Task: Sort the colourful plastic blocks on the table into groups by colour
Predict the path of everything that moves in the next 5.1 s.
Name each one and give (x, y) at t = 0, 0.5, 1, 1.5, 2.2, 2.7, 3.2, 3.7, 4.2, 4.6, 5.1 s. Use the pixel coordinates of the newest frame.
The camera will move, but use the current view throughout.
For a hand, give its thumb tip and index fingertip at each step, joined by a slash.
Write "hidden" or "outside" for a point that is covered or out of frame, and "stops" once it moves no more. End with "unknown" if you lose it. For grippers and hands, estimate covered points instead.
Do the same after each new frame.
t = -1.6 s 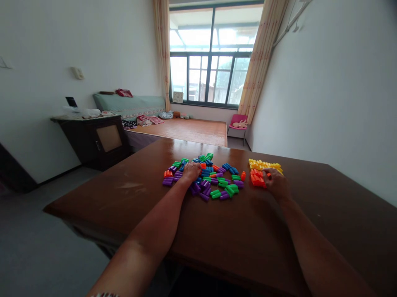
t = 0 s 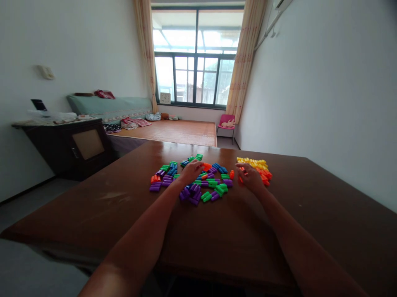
orange plastic block: (206, 167) (245, 165) (271, 180) (273, 184) (273, 184) hidden hidden hidden hidden hidden hidden
orange plastic block: (186, 180) (186, 180) (186, 180) (187, 179) (209, 175) (273, 166) (270, 171) hidden hidden hidden hidden
small orange plastic block: (232, 174) (232, 174) (232, 174) (232, 174) (232, 174) (232, 174) (232, 174) (232, 174) (259, 171) (252, 173) hidden
left hand: (203, 167)/(206, 168) (213, 175)/(216, 171) (187, 164)/(191, 162) (183, 181)/(193, 178) (215, 179)/(210, 176) (213, 174)/(213, 174) (207, 172)/(207, 171) (207, 174)/(208, 173) (205, 172)/(207, 171) (204, 171)/(206, 171) (203, 167)/(205, 165)
right hand: (237, 170)/(235, 166) (248, 165)/(245, 162) (274, 179)/(277, 183) (278, 174)/(278, 173) (213, 185)/(211, 177) (273, 165)/(274, 167) (268, 169)/(267, 168) (231, 176)/(230, 171) (258, 170)/(255, 165) (251, 172)/(250, 171) (251, 169)/(248, 166)

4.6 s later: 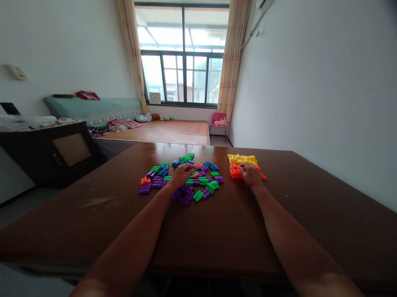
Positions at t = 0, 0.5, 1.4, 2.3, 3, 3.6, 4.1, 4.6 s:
orange plastic block: (200, 166) (198, 166) (207, 173) (250, 166) (236, 168) hidden hidden hidden
orange plastic block: (196, 175) (196, 175) (196, 175) (196, 175) (201, 178) (206, 180) (258, 166) hidden
left hand: (195, 170)/(197, 170) (194, 166)/(197, 164) (205, 176)/(205, 177) (196, 172)/(198, 172) (197, 177)/(201, 175) (205, 179)/(210, 175) (200, 175)/(204, 174) (149, 176)/(145, 174)
right hand: (241, 167)/(240, 167) (241, 165)/(238, 162) (215, 176)/(211, 169) (245, 165)/(246, 163) (236, 168)/(235, 165) (208, 179)/(204, 174) (252, 167)/(254, 166) (249, 165)/(249, 163)

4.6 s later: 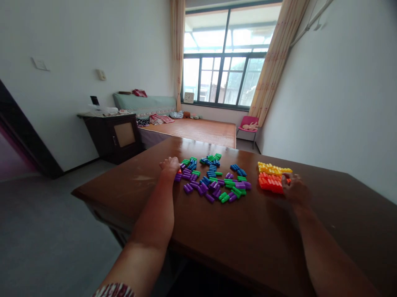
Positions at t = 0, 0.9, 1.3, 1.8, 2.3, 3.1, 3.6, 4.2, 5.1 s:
orange plastic block: (179, 171) (229, 172) (234, 177) (290, 175) (291, 178) hidden hidden hidden hidden
right hand: (285, 177)/(285, 175) (230, 184)/(230, 177) (233, 181)/(233, 173) (285, 173)/(291, 174) (280, 174)/(285, 177) (270, 178)/(267, 184) (286, 193)/(302, 185) (279, 188)/(294, 179) (288, 184)/(307, 179)

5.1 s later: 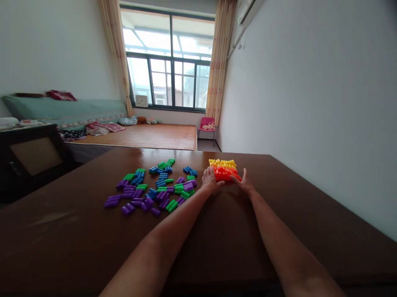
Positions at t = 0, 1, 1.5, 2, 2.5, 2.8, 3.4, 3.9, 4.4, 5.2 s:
left hand: (224, 183)/(214, 167) (172, 195)/(178, 192) (150, 181)/(152, 180) (156, 186)/(157, 183) (153, 183)/(162, 179) (164, 187)/(170, 183) (148, 183)/(156, 178) (159, 191)/(162, 186) (156, 181)/(160, 179) (141, 181)/(145, 177)
right hand: (231, 176)/(244, 168) (181, 191)/(183, 182) (187, 184)/(188, 180) (188, 189)/(186, 182) (187, 188)/(187, 182) (178, 187)/(178, 180) (192, 187)/(192, 179) (191, 188)/(188, 182) (190, 187)/(187, 182) (189, 186)/(186, 182)

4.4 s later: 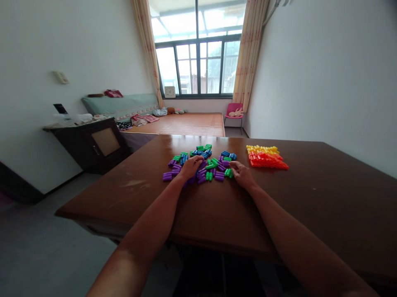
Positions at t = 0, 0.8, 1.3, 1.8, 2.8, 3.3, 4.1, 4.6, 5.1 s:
purple plastic block: (219, 176) (219, 176) (219, 176) (219, 176) (219, 176) (219, 176) (226, 182) (265, 167) (271, 175)
left hand: (202, 161)/(204, 159) (187, 160)/(189, 158) (191, 163)/(190, 161) (208, 162)/(207, 158) (189, 187)/(185, 170) (203, 175)/(200, 164) (204, 179)/(204, 177) stops
right hand: (232, 169)/(228, 164) (231, 167)/(228, 164) (232, 167)/(229, 164) (227, 167)/(224, 162) (254, 180)/(254, 171) (257, 173)/(260, 165) (231, 183)/(227, 181) (270, 165)/(266, 167) (273, 169)/(274, 173)

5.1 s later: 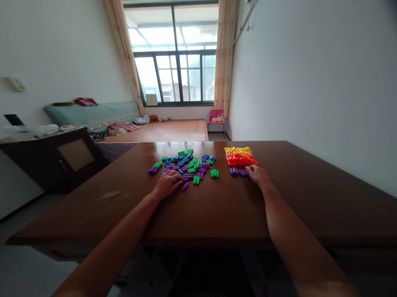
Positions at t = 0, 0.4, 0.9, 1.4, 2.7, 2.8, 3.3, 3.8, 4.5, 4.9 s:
green plastic block: (215, 173) (215, 173) (215, 173) (213, 175) (221, 178) stops
purple plastic block: hidden hidden hidden hidden hidden hidden hidden hidden (221, 173) (251, 166)
purple plastic block: hidden hidden hidden hidden hidden hidden hidden (185, 181) (218, 171) (223, 166)
left hand: (182, 182)/(183, 180) (182, 182)/(183, 180) (182, 182)/(183, 180) (180, 179)/(184, 177) (182, 185)/(188, 179) (184, 184)/(187, 179) (182, 181)/(188, 176) (184, 184)/(185, 179) (220, 176)/(224, 170) (226, 169)/(228, 164)
right hand: (246, 168)/(248, 171) (243, 169)/(245, 169) (234, 174)/(232, 168) (217, 178)/(212, 171) (222, 184)/(218, 174) (222, 184)/(219, 174) (220, 182)/(221, 175) (218, 183)/(217, 174) (225, 174)/(222, 170) (248, 166)/(247, 165)

